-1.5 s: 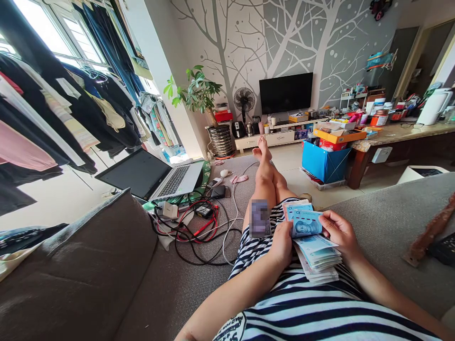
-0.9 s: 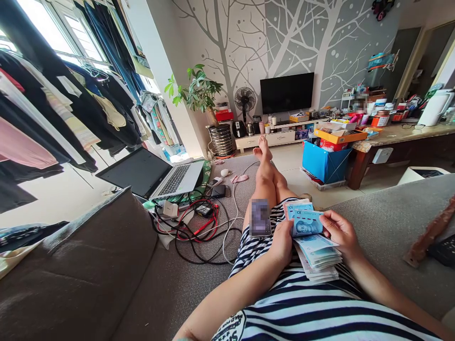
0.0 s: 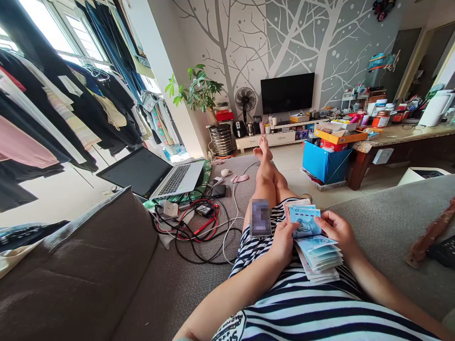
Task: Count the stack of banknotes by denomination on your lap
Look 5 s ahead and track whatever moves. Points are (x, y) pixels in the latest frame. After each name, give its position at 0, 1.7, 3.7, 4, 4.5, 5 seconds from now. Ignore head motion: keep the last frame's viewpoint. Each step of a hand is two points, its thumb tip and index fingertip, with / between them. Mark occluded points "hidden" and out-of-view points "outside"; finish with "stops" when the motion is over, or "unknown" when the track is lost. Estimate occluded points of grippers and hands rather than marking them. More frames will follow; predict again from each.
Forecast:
left hand: (301, 225)/(304, 220) (295, 220)/(299, 222) (293, 220)/(299, 224) (294, 219)/(301, 221) (295, 219)/(300, 221) (300, 223)/(304, 221)
right hand: (315, 218)/(321, 227) (324, 217)/(320, 228) (319, 219)/(321, 226) (320, 219)/(321, 226) (325, 218)/(320, 227) (317, 217)/(321, 225)

